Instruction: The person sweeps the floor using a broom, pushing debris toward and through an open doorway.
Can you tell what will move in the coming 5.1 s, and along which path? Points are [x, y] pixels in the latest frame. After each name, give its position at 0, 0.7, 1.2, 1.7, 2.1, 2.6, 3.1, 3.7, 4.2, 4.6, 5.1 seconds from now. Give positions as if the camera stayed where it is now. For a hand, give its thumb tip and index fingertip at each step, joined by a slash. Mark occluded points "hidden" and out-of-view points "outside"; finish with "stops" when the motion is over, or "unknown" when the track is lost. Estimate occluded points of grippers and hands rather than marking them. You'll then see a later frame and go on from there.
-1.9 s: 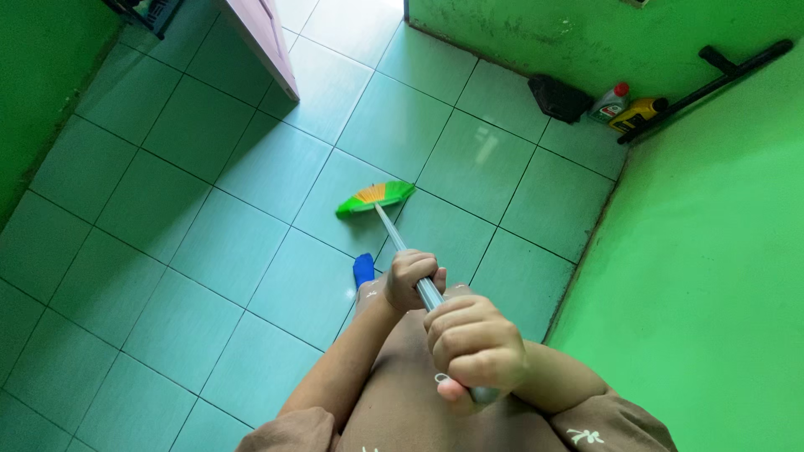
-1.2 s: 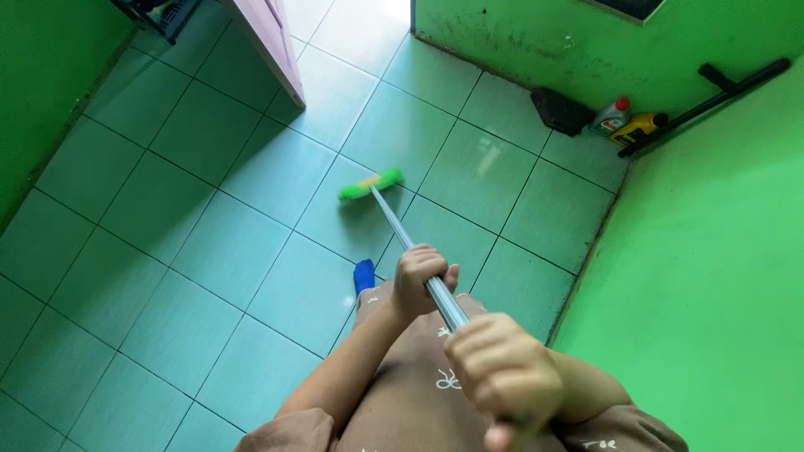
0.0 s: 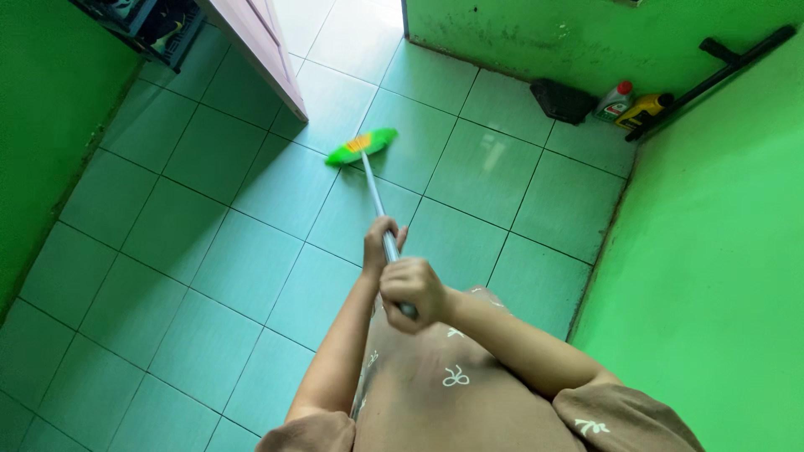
green and orange broom with a silver handle: [378, 203] [390, 227] [386, 210] [363, 197] [324, 272] [253, 282] [256, 343] [234, 366] [250, 290] [245, 342] [242, 327]
left hand: [406, 228]/[392, 235] [417, 254]/[402, 267] [426, 241]/[410, 255] [402, 225]/[388, 224] [387, 289]/[365, 299] [304, 301]/[290, 299] [297, 357]/[284, 369] [302, 370]/[285, 384] [296, 320]/[284, 320] [301, 347]/[285, 361] [307, 356]/[286, 367]
right hand: [388, 304]/[403, 305] [401, 356]/[422, 351] [434, 364]/[470, 359] [387, 293]/[399, 290] [311, 410]/[342, 410] [226, 415]/[232, 412] outside outside [238, 439]/[250, 427] outside outside

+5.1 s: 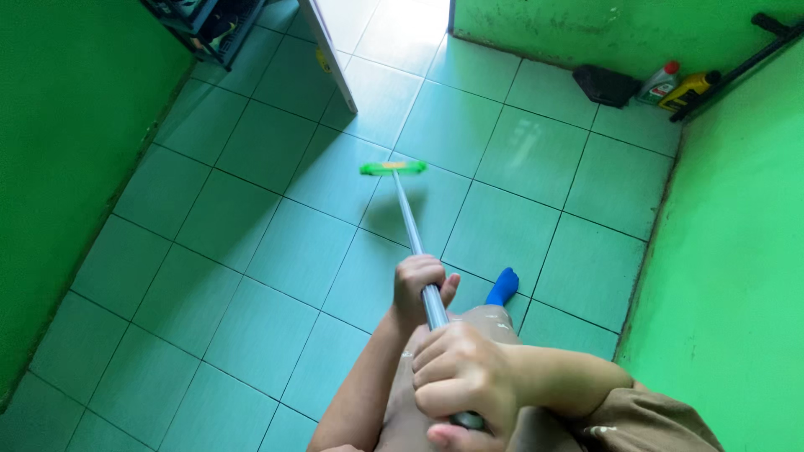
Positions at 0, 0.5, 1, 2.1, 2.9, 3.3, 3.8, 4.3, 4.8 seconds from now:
green and orange broom with a silver handle: [413, 234] [413, 210] [433, 236] [486, 110] [496, 76] [518, 30] [501, 63] [552, 42] [506, 48]
left hand: [454, 276]/[431, 290] [432, 254]/[421, 244] [455, 270]/[437, 281] [508, 152]/[496, 158] [524, 111]/[512, 123] [545, 87]/[523, 102] [507, 110]/[498, 115] [576, 99]/[553, 113] [516, 105]/[507, 98]
right hand: [441, 412]/[463, 391] [401, 329]/[413, 323] [414, 356]/[444, 351] [496, 160]/[514, 157] [517, 120]/[534, 122] [560, 113]/[573, 115] [530, 122]/[522, 119] [609, 56]/[632, 69] [522, 103]/[527, 101]

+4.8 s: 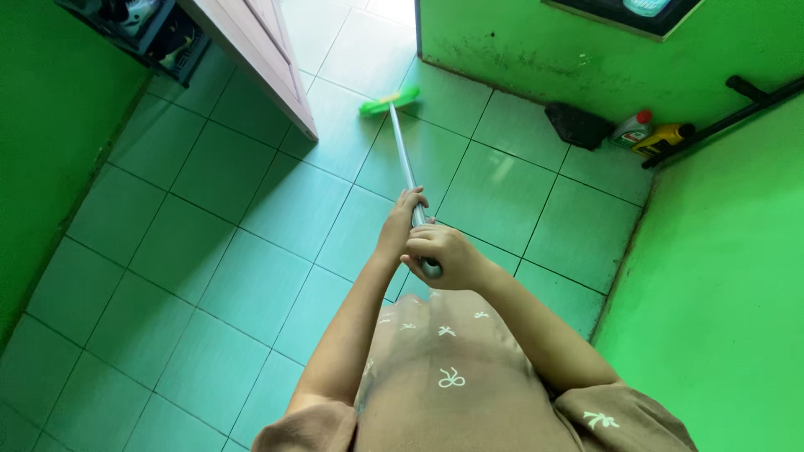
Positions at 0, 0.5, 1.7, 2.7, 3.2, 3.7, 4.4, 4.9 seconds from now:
green and orange broom with a silver handle: [407, 171] [415, 218] [327, 232] [265, 395] outside outside outside outside
left hand: [431, 213]/[421, 205] [453, 254]/[434, 262] [368, 261]/[360, 264] [315, 387]/[302, 389] outside outside outside outside
right hand: [404, 258]/[408, 258] [413, 327]/[441, 328] [288, 342]/[305, 351] outside outside outside outside outside

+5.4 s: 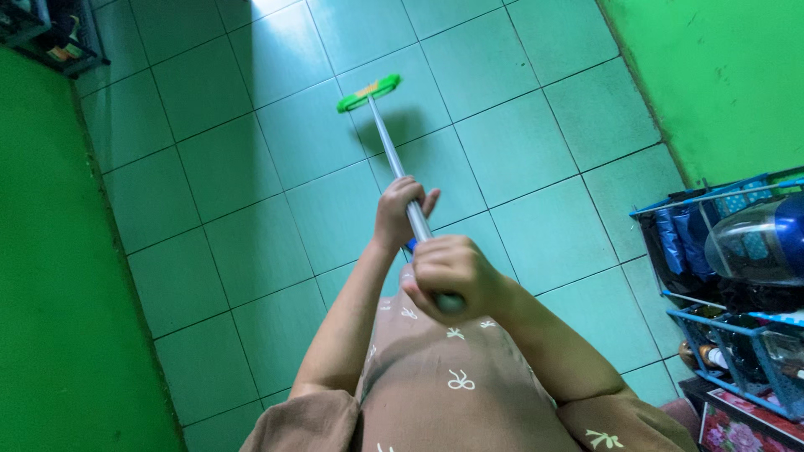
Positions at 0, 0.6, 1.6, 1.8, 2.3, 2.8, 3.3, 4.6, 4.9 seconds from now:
green and orange broom with a silver handle: [393, 158] [396, 232] [335, 207] [320, 176] [319, 231] [315, 178] [335, 200] [333, 204] [336, 190]
left hand: [435, 193]/[417, 203] [443, 246]/[426, 258] [380, 233]/[365, 240] [362, 224]/[350, 211] [373, 257]/[354, 270] [369, 221]/[348, 226] [377, 231]/[366, 239] [371, 236]/[358, 244] [375, 232]/[363, 240]
right hand: [406, 282]/[439, 291] [421, 331]/[453, 347] [306, 316]/[329, 321] [306, 276]/[319, 277] [282, 342]/[317, 351] [299, 296]/[324, 302] [308, 299]/[333, 307] [308, 314]/[328, 320] [317, 305]/[338, 310]

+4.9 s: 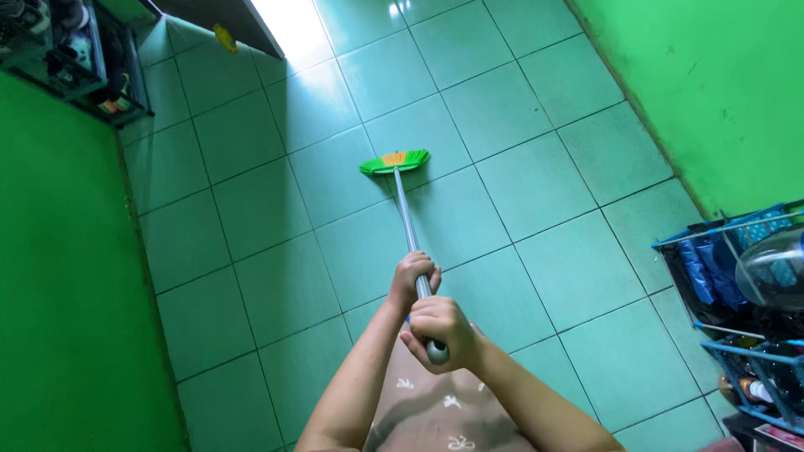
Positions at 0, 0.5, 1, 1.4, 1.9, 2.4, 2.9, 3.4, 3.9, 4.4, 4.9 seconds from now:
green and orange broom with a silver handle: [410, 231] [419, 228] [402, 197] [449, 204] [513, 114] [519, 86] outside outside outside outside outside
left hand: [437, 271]/[426, 278] [457, 291]/[437, 286] [420, 237]/[414, 231] [473, 241]/[459, 249] [538, 163]/[523, 163] [530, 131]/[521, 131] [567, 50]/[550, 60] outside outside/[560, 4] outside outside
right hand: [406, 337]/[428, 342] [427, 352]/[455, 356] [386, 280]/[396, 285] [448, 306]/[465, 292] [556, 201]/[566, 202] [544, 154]/[550, 149] outside outside outside outside outside

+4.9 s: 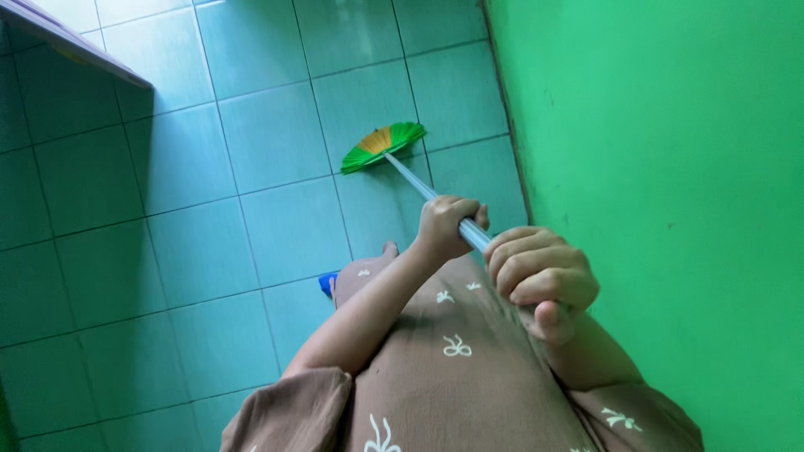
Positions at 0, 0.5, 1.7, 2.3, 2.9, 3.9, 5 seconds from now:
green and orange broom with a silver handle: [425, 190] [403, 110] [576, 162] [439, 35] outside outside outside
left hand: [484, 210]/[471, 220] [459, 153]/[442, 148] [637, 197]/[611, 202] [470, 89]/[464, 82] [568, 20]/[548, 41] outside outside
right hand: [547, 306]/[522, 301] [492, 218]/[503, 232] [787, 214]/outside [552, 87]/[566, 95] outside outside outside

